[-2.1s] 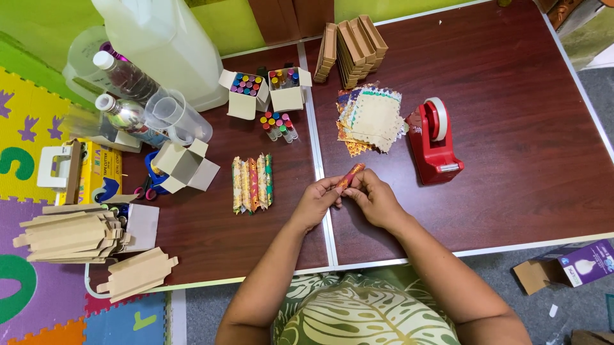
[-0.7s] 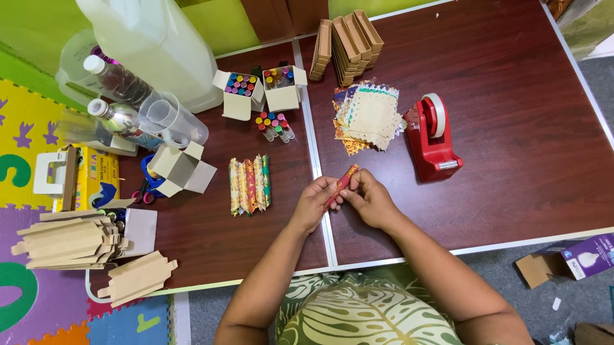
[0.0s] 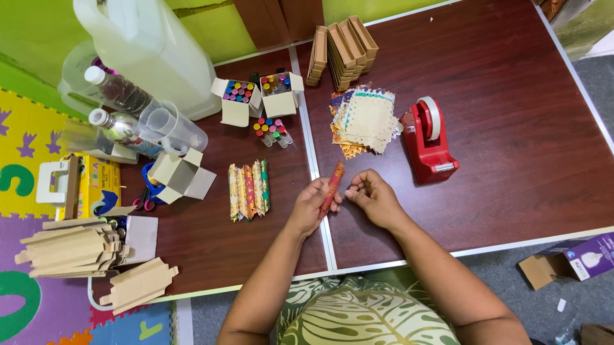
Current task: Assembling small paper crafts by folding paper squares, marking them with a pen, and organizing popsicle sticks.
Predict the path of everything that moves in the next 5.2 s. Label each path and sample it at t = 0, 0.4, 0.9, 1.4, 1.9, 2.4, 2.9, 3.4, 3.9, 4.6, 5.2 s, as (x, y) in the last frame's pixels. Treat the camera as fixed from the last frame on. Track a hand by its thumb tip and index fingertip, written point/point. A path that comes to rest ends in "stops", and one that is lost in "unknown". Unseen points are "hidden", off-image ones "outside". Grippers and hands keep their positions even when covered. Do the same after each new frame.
left hand: (327, 184)/(337, 182) (332, 186)/(337, 181) (333, 188)/(337, 184) (341, 196)/(334, 183) (340, 196)/(333, 180) (343, 199)/(335, 183) (345, 198)/(333, 185) (344, 197)/(331, 186) (345, 200)/(332, 187) stops

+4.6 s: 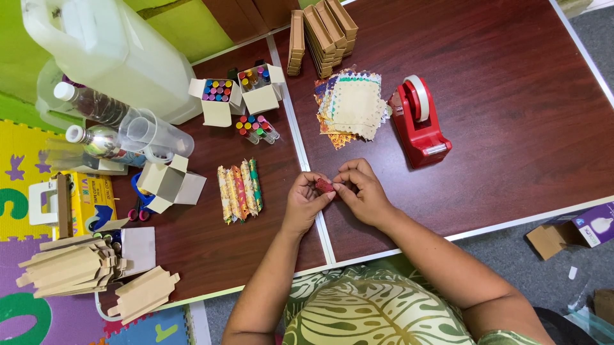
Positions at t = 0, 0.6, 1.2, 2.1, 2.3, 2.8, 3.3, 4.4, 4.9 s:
red and orange patterned paper roll: (325, 187) (326, 187) (318, 183) (320, 184) (322, 186) (323, 184) (321, 185) (284, 185) (253, 186)
left hand: (334, 194)/(320, 182) (336, 196)/(323, 183) (323, 188)/(312, 174) (324, 182)/(317, 167) (322, 182)/(310, 159) (320, 184)/(305, 158) (321, 183)/(311, 170) (288, 188)/(281, 180) (266, 195)/(260, 196)
right hand: (337, 185)/(335, 180) (338, 184)/(335, 184) (334, 189)/(334, 176) (332, 193)/(337, 188) (328, 196)/(335, 185) (329, 196)/(333, 184) (333, 191)/(334, 180) (345, 185)/(347, 167) (339, 188)/(338, 179)

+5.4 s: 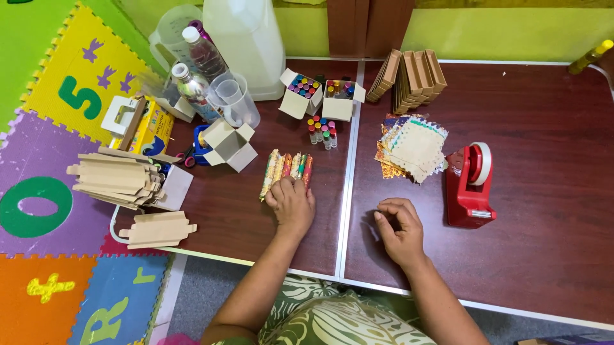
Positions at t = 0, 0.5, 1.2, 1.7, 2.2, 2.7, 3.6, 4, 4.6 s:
cream-backed scalloped paper square: (418, 145) (418, 145) (418, 145) (418, 145) (420, 147) (420, 142) (367, 186) (368, 199) (370, 202)
left hand: (308, 193)/(300, 189) (309, 190)/(307, 184) (308, 189)/(307, 184) (326, 199)/(324, 198) (337, 220)/(337, 215) (333, 223)/(333, 217) (332, 219)/(335, 216) (342, 229)/(346, 218) (357, 249)/(362, 226)
right hand: (377, 212)/(378, 208) (375, 214)/(375, 211) (372, 217)/(371, 215) (368, 217)/(367, 215) (403, 175)/(402, 166) (408, 157)/(408, 155) (379, 197)/(373, 206) (382, 225)/(381, 209) (390, 232)/(387, 215)

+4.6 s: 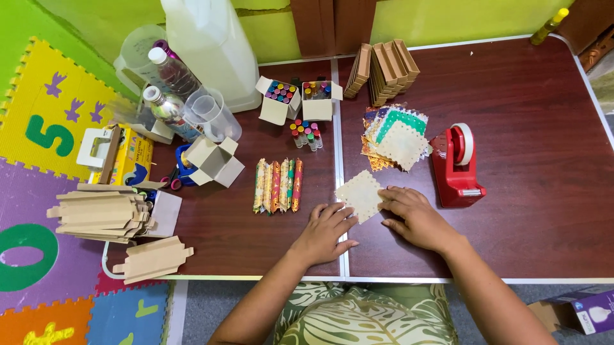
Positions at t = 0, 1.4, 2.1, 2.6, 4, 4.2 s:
small clear vial with green cap: (312, 143) (317, 160) (361, 196) (379, 195) (363, 219) (364, 218)
left hand: (356, 244)/(357, 221) (322, 161)/(320, 151) (357, 204)/(358, 196) (371, 224)/(372, 212) (361, 225)/(362, 217) (362, 226)/(362, 216)
right hand: (385, 222)/(379, 206) (384, 216)/(383, 209) (380, 211)/(379, 201) (386, 205)/(388, 197) (371, 226)/(374, 217) (371, 222)/(374, 218)

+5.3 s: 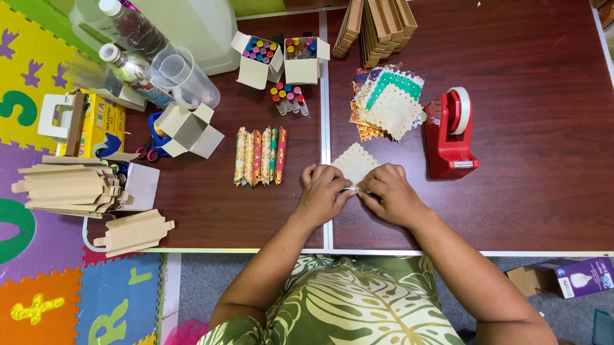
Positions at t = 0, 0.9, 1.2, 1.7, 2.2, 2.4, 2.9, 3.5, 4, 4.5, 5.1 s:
right hand: (359, 194)/(364, 190) (361, 190)/(363, 185) (360, 195)/(357, 185) (361, 191)/(362, 187) (362, 190)/(363, 184) (362, 190)/(363, 184) (361, 188)/(363, 181) (361, 184)/(363, 179) (362, 183)/(363, 178) (369, 187)/(370, 178) (368, 186)/(370, 179)

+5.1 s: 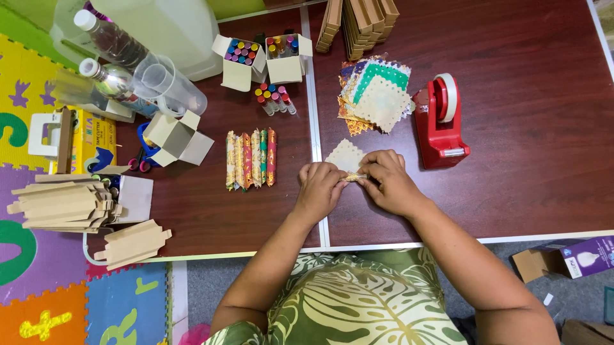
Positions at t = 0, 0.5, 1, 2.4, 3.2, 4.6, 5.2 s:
right hand: (360, 181)/(361, 174) (358, 185)/(359, 174) (353, 181)/(354, 174) (357, 179)/(358, 172) (350, 181)/(350, 172) (350, 177)/(350, 169) (348, 172)/(351, 166)

